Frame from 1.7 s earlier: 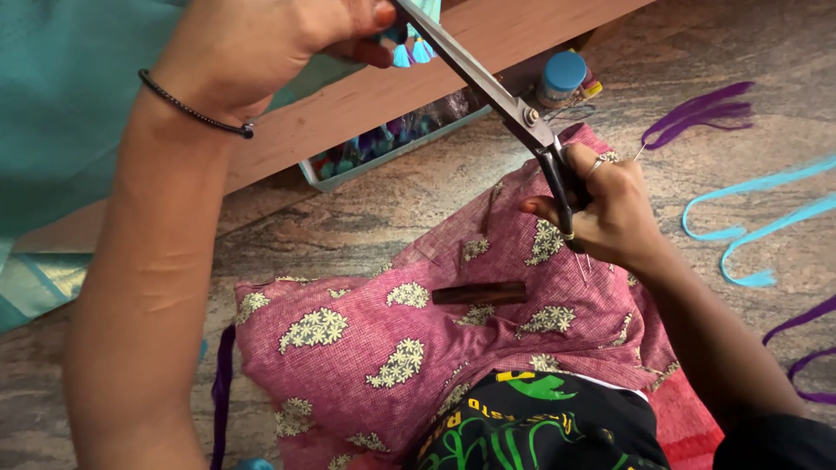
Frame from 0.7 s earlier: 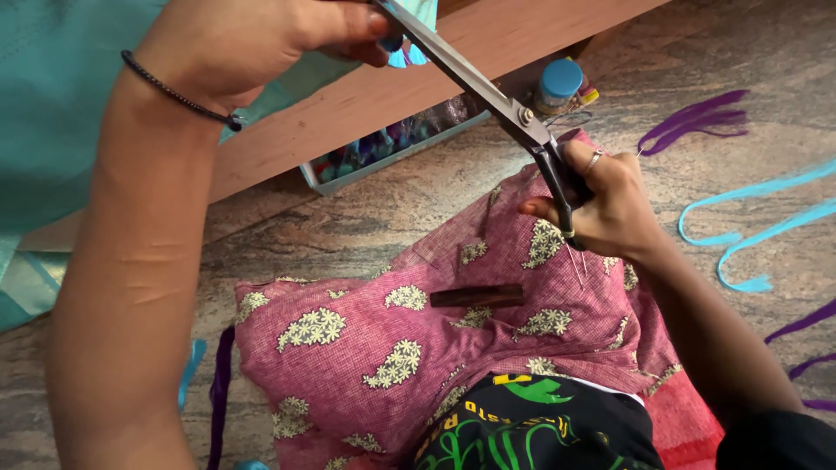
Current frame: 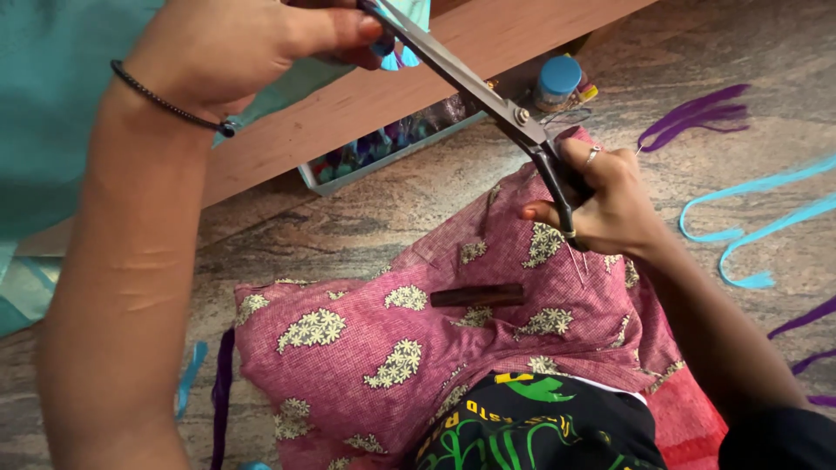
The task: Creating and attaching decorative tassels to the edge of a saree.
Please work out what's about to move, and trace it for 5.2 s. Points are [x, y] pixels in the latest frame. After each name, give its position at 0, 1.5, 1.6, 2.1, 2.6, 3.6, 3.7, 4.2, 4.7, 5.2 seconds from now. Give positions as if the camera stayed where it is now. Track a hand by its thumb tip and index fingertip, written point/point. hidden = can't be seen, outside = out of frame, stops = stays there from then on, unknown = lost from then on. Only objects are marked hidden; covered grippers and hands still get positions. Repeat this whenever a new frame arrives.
large black-handled metal scissors: [520, 119] [525, 119] [519, 118] [516, 112] [518, 114] [521, 114] [521, 111] [526, 113] [525, 109] [533, 256]
turquoise silk saree with tasseled edge: [409, 18] [401, 33] [404, 26] [407, 24] [410, 22] [409, 19] [412, 20] [403, 20] [407, 19] [371, 40]
left hand: [365, 22]/[379, 16] [358, 12]/[379, 13] [365, 18]/[383, 17] [359, 17]/[378, 13] [365, 23]/[381, 22] [364, 25]/[381, 18] [366, 25]/[383, 18] [363, 26]/[380, 23] [367, 26]/[379, 23] [403, 125]/[391, 101]
right hand: [523, 214]/[565, 189] [526, 216]/[563, 185] [523, 217]/[561, 186] [524, 201]/[572, 187] [526, 211]/[568, 184] [529, 208]/[572, 180] [527, 205]/[571, 178] [534, 199]/[569, 174] [534, 197]/[573, 174] [550, 301]/[565, 284]

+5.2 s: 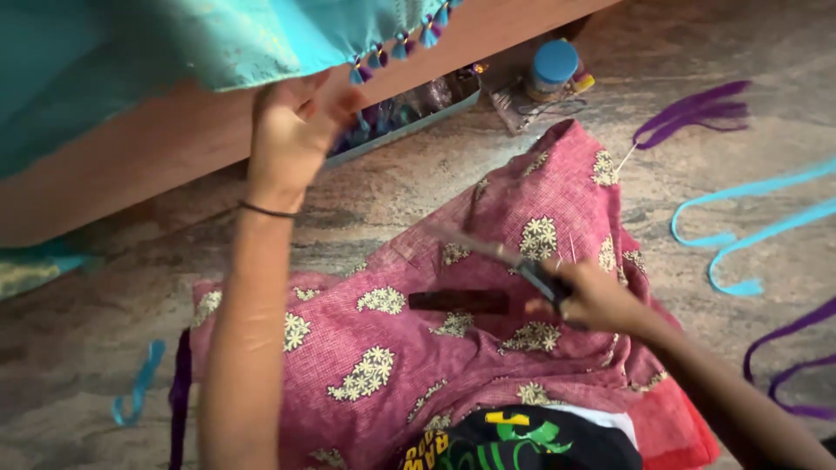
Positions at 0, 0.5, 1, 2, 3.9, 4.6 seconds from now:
large black-handled metal scissors: [512, 260] [475, 323] [502, 303] [554, 79] hidden [566, 75]
turquoise silk saree with tasseled edge: [333, 33] [294, 48] [303, 57] [333, 47] [343, 46] [344, 43]
left hand: [369, 129]/[359, 99] [338, 101]/[342, 81] [328, 58]/[322, 33] [363, 68]/[365, 61] [375, 63]/[379, 57] [372, 61]/[379, 56]
right hand: [528, 307]/[544, 288] [506, 367]/[513, 339] [541, 333]/[536, 318] [643, 138]/[639, 107] unknown

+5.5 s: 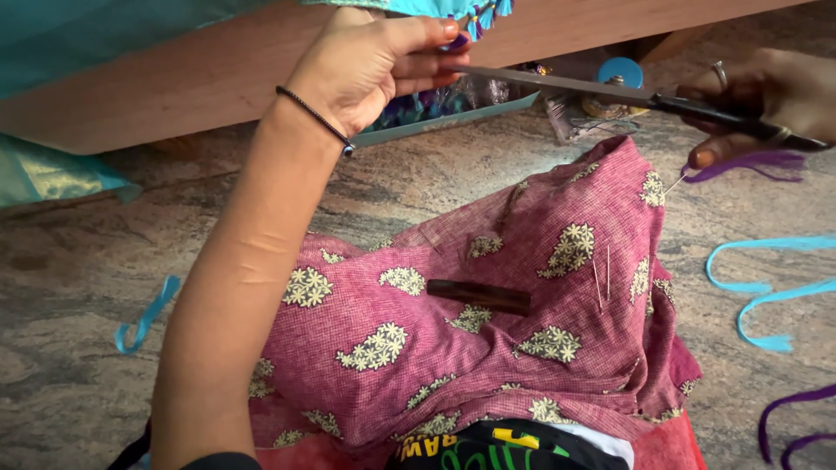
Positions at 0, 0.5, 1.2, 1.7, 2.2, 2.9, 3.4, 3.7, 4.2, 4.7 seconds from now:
large black-handled metal scissors: [631, 95] [631, 86] [635, 87] [630, 103] [511, 331] [490, 368] [600, 172] [616, 101] [618, 73] [613, 72]
turquoise silk saree with tasseled edge: [423, 7] [430, 6] [432, 6] [427, 8] [428, 8] [419, 10] [425, 8] [446, 6] [461, 9] [463, 10]
left hand: [446, 30]/[453, 25] [451, 28]/[461, 24] [450, 30]/[461, 26] [444, 38]/[452, 28] [454, 37]/[458, 55] [422, 14]/outside [433, 21]/[438, 18] [437, 21]/[442, 21] stops
right hand: [708, 166]/[721, 133] [697, 154]/[711, 119] [702, 159]/[719, 120] [684, 173]/[697, 149] [552, 364]/[567, 340] [529, 407]/[530, 373] [647, 225]/[644, 206] [695, 174]/[697, 141] [696, 144]/[701, 115] [682, 144]/[696, 114]

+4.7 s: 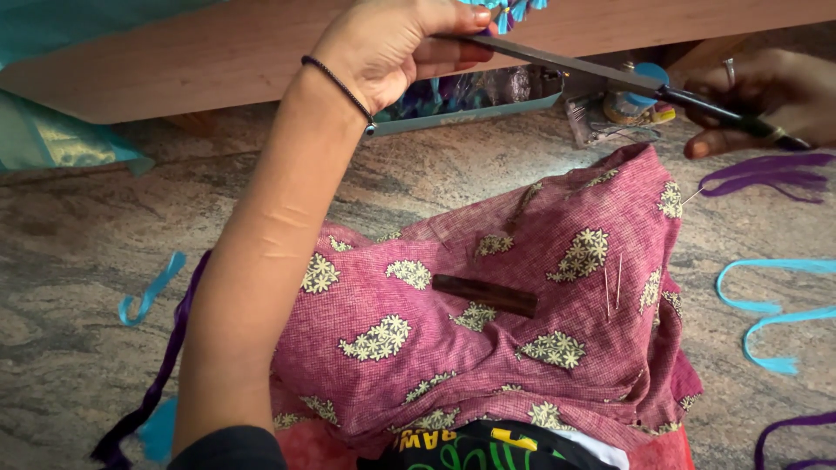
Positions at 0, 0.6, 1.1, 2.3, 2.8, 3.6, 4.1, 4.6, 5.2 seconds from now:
large black-handled metal scissors: [640, 84] [645, 91] [640, 89] [642, 93] [637, 91] [639, 96] [612, 168] [511, 331] [486, 385]
turquoise silk saree with tasseled edge: [500, 5] [503, 5] [504, 7] [506, 8] [508, 10] [512, 13] [490, 10] [486, 18] [479, 15]
left hand: [475, 13]/[482, 11] [478, 13]/[484, 14] [480, 13]/[484, 9] [479, 14]/[485, 12] [479, 16]/[485, 13] [482, 21]/[488, 19] [463, 48]/[469, 40] [483, 72]/[483, 66] [468, 14]/[473, 25]
right hand: [704, 161]/[721, 132] [707, 167]/[724, 137] [702, 165]/[718, 137] [698, 168]/[717, 141] [698, 166]/[716, 138] [701, 172]/[716, 144] [662, 227]/[678, 206] [549, 369]/[562, 346] [531, 429]/[523, 386]

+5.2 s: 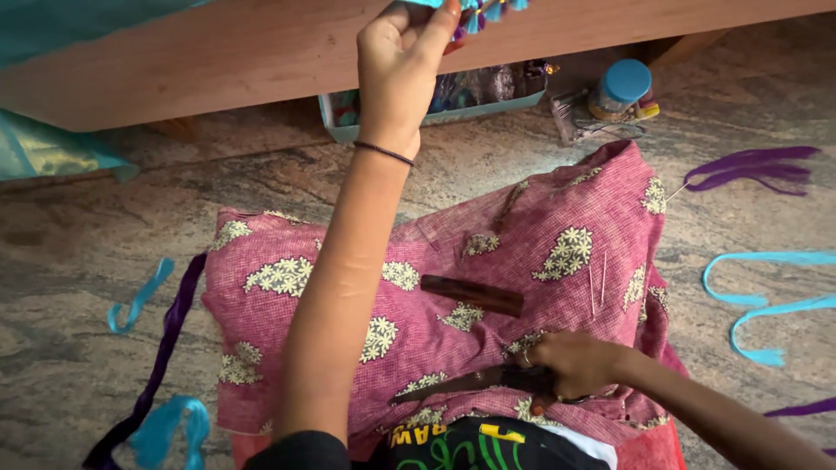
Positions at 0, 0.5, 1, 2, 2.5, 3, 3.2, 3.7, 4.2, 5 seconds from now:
large black-handled metal scissors: [489, 377] [485, 374] [490, 377] [488, 356] [488, 356] [488, 356] [488, 356] [484, 356] [535, 306] [609, 119]
turquoise silk saree with tasseled edge: [465, 7] [452, 6] [464, 15] outside outside outside outside outside outside [397, 29]
left hand: [454, 6]/[459, 17] [429, 15]/[440, 23] outside [468, 97]/[464, 92] [447, 55]/[480, 52] [448, 72]/[474, 70] [443, 73]/[467, 66] [466, 47]/[478, 37] [452, 21]/[462, 12] [446, 23]/[459, 12]
right hand: [535, 418]/[525, 376] [527, 415]/[517, 371] [543, 412]/[532, 379] [492, 53]/[474, 70] [481, 83]/[463, 100] [473, 96]/[458, 107] [474, 123]/[456, 141] [516, 376]/[512, 355] [582, 320]/[574, 304] [597, 212]/[662, 194]

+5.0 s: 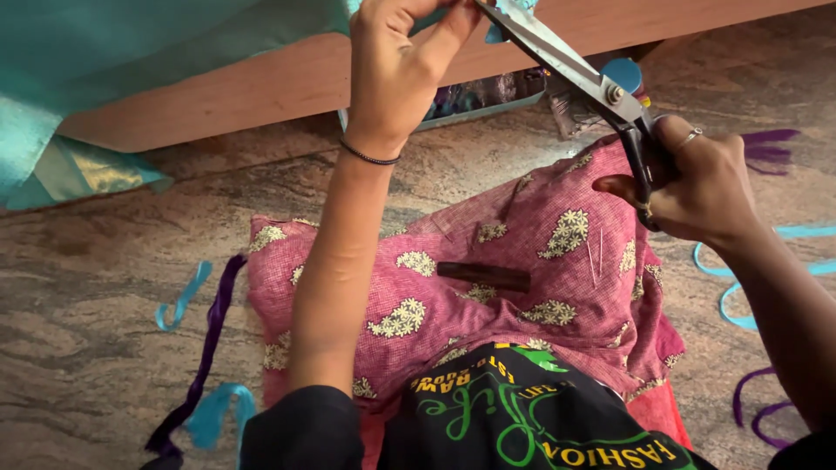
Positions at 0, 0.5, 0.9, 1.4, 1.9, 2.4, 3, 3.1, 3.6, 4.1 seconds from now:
large black-handled metal scissors: [611, 97] [616, 89] [617, 90] [620, 98] [617, 91] [623, 90] [634, 80] [636, 83] [636, 68] [642, 73]
turquoise silk saree with tasseled edge: [425, 10] [427, 13] [428, 14] [431, 18] [429, 17] [428, 20] [426, 23] stops
left hand: [470, 0]/outside [473, 1]/outside [469, 3]/outside [471, 9]/[475, 0] [473, 15]/[469, 4] [470, 13]/[475, 7] [469, 17]/[472, 11] stops
right hand: [600, 190]/[660, 171] [605, 176]/[661, 158] [608, 172]/[666, 156] [617, 193]/[671, 175] [618, 183]/[663, 163] [631, 188]/[681, 163] [645, 173]/[695, 146] [646, 179]/[697, 151] [654, 162]/[699, 126] [660, 176]/[704, 135]

